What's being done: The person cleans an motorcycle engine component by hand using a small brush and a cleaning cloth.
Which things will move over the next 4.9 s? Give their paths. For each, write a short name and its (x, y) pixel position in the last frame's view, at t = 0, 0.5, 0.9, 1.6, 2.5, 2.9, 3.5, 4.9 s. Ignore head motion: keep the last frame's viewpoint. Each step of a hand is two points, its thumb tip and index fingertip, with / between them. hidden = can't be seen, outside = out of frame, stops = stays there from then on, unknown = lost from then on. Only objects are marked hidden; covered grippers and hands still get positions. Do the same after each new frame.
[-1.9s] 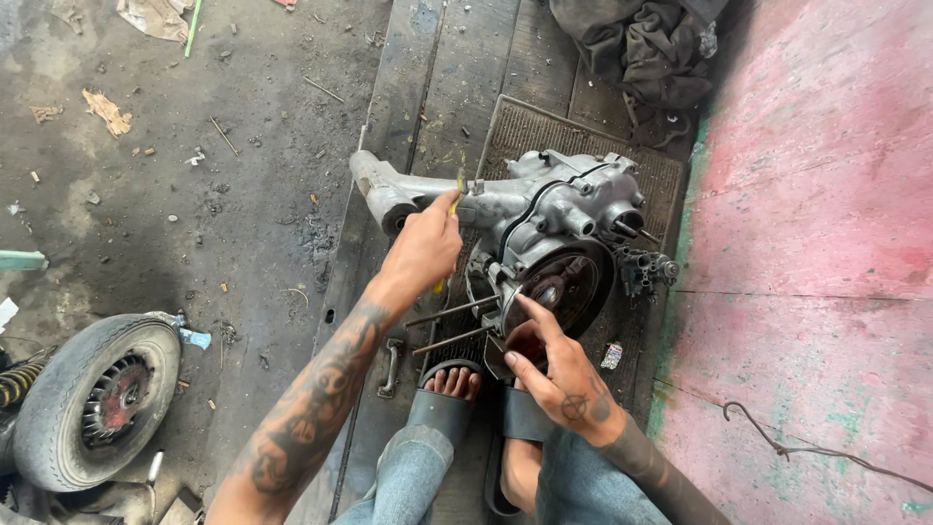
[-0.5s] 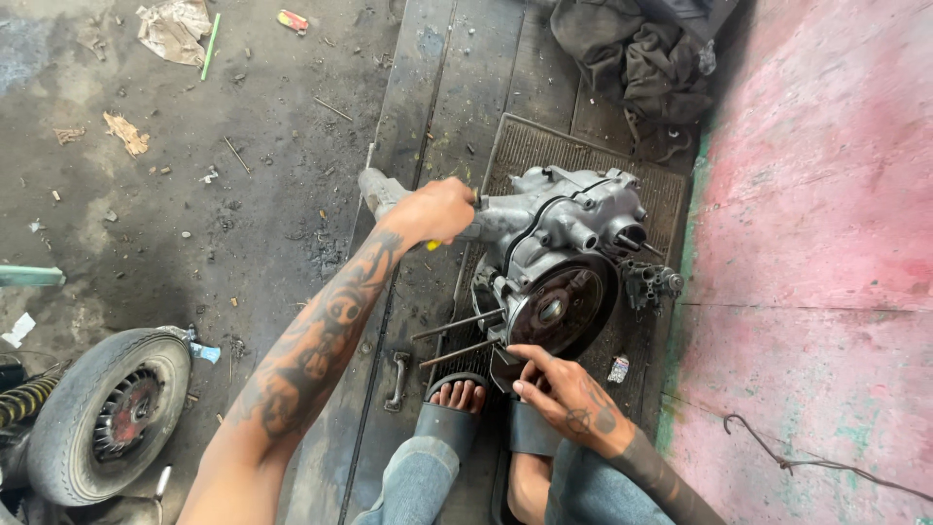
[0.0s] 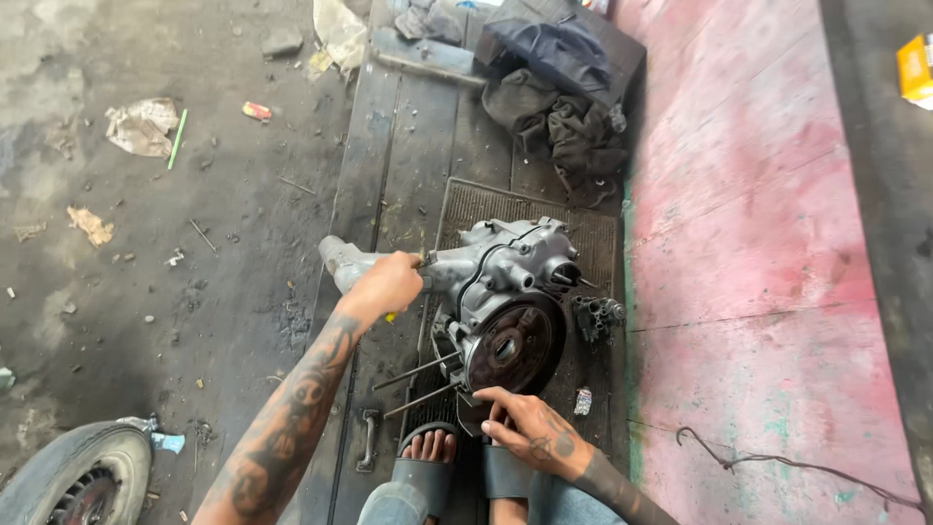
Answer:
right hand: (484, 425)/(472, 401) (487, 430)/(475, 404) (487, 433)/(475, 406) (485, 437)/(472, 415) (490, 442)/(481, 419) (496, 438)/(485, 415) (497, 436)/(487, 413) (507, 436)/(495, 412)

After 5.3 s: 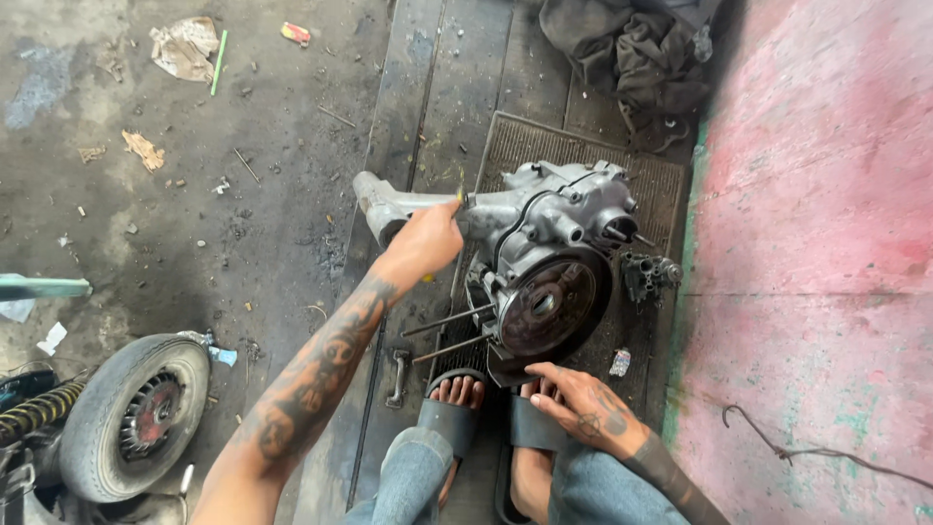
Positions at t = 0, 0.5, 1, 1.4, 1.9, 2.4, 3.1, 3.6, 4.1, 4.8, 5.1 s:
yellow-handled small brush: (453, 219) (449, 215) (451, 216) (452, 218) (480, 277) (529, 225) (501, 206) (505, 201) (508, 205) (502, 209) (496, 211)
left hand: (447, 222)/(458, 204) (441, 216)/(457, 196) (448, 223)/(460, 200) (449, 217)/(460, 197) (489, 272)/(493, 272) (486, 295)/(469, 277) (470, 311)/(453, 326) stops
right hand: (534, 398)/(523, 372) (528, 395)/(519, 368) (531, 401)/(520, 373) (533, 398)/(521, 372) (528, 352)/(521, 312) (550, 246)/(540, 230) (522, 220)/(522, 221) (520, 206)/(522, 213) (519, 209)/(525, 216) (521, 230)/(522, 234) (513, 228)/(516, 233)

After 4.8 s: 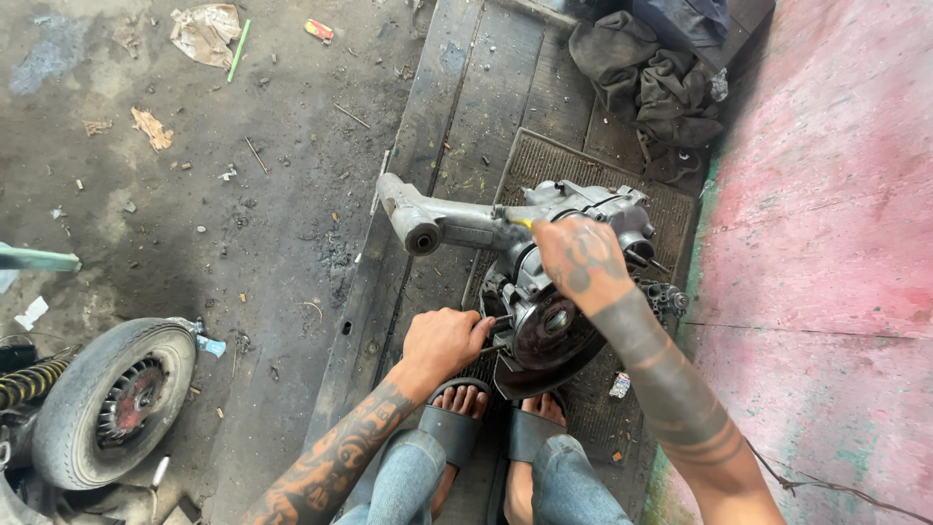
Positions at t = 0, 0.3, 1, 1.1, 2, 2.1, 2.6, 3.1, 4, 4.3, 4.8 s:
yellow-handled small brush: (529, 225) (524, 226) (528, 212) (534, 218) (530, 219) (523, 213) (528, 212) (520, 212) stops
right hand: (547, 246)/(546, 250) (540, 244)/(542, 249) (540, 221)/(540, 228) (550, 223)/(547, 231) (546, 226)/(546, 236) (538, 220)/(541, 230) (539, 216)/(548, 230) (536, 218)/(544, 233) (522, 213)/(518, 232) (537, 214)/(538, 232) (537, 223)/(542, 234)

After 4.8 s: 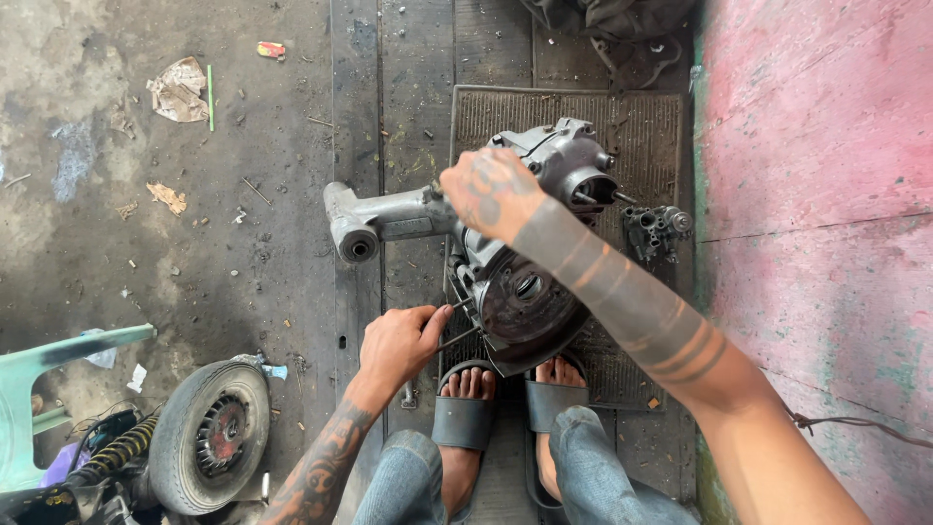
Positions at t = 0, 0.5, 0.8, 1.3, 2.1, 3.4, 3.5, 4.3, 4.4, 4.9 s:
right hand: (466, 194)/(477, 204) (461, 185)/(471, 198) (461, 183)/(472, 200) (463, 186)/(479, 189) (463, 189)/(473, 202) (447, 184)/(465, 205) (448, 190)/(463, 210) (455, 183)/(469, 199) (460, 188)/(473, 206) (464, 190)/(471, 204)

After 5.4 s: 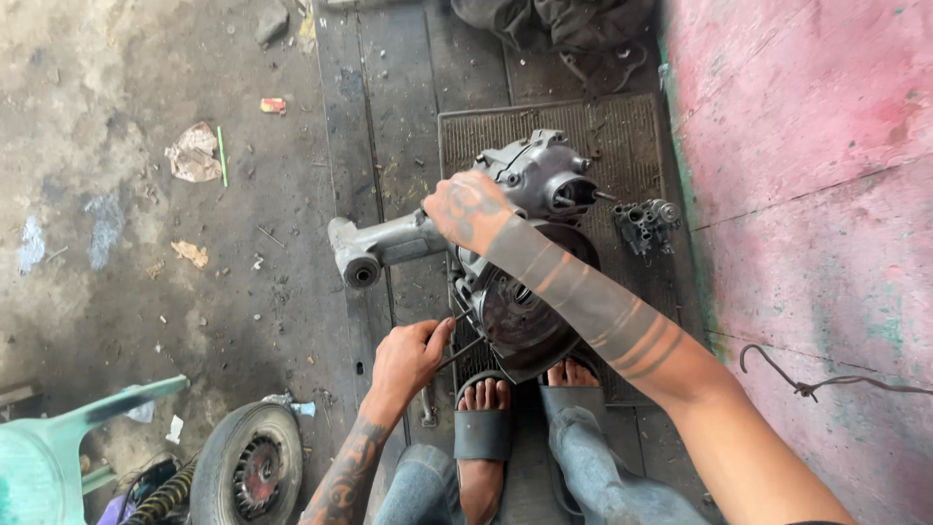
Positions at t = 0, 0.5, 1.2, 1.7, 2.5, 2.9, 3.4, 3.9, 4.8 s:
yellow-handled small brush: (424, 211) (427, 215) (433, 193) (453, 199) (438, 205) (434, 213) (426, 228) (416, 245) (406, 244)
left hand: (450, 323)/(444, 347) (450, 322)/(444, 348) (450, 323)/(442, 349) (451, 321)/(440, 350) (451, 322)/(439, 352) (449, 322)/(435, 352) (446, 324)/(436, 350) (425, 265)/(432, 248) (406, 260)/(401, 232)
right hand: (443, 209)/(448, 224) (446, 209)/(454, 222) (446, 197)/(457, 203) (469, 198)/(478, 209) (456, 197)/(461, 204) (462, 217)/(472, 225) (452, 240)/(440, 235) (441, 272)/(426, 245) (484, 319)/(469, 273)

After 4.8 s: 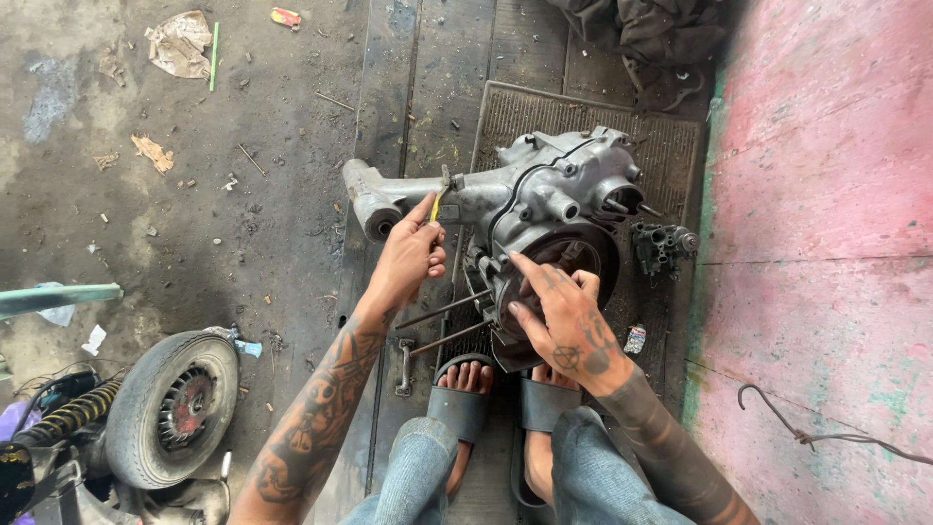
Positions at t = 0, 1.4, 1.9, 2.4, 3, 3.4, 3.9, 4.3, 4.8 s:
yellow-handled small brush: (436, 209) (442, 194) (448, 187) (442, 191) (441, 192) (443, 193) (431, 190) (442, 192) (429, 195)
left hand: (435, 225)/(432, 194) (429, 231)/(432, 203) (435, 221)/(434, 194) (427, 229)/(432, 203) (429, 234)/(432, 205) (429, 235)/(430, 209) (414, 212)/(430, 193) (430, 226)/(436, 203) (410, 222)/(428, 207)
right hand: (513, 306)/(510, 256) (531, 327)/(522, 297) (529, 328)/(521, 297) (594, 280)/(598, 247) (600, 262)/(620, 232) stops

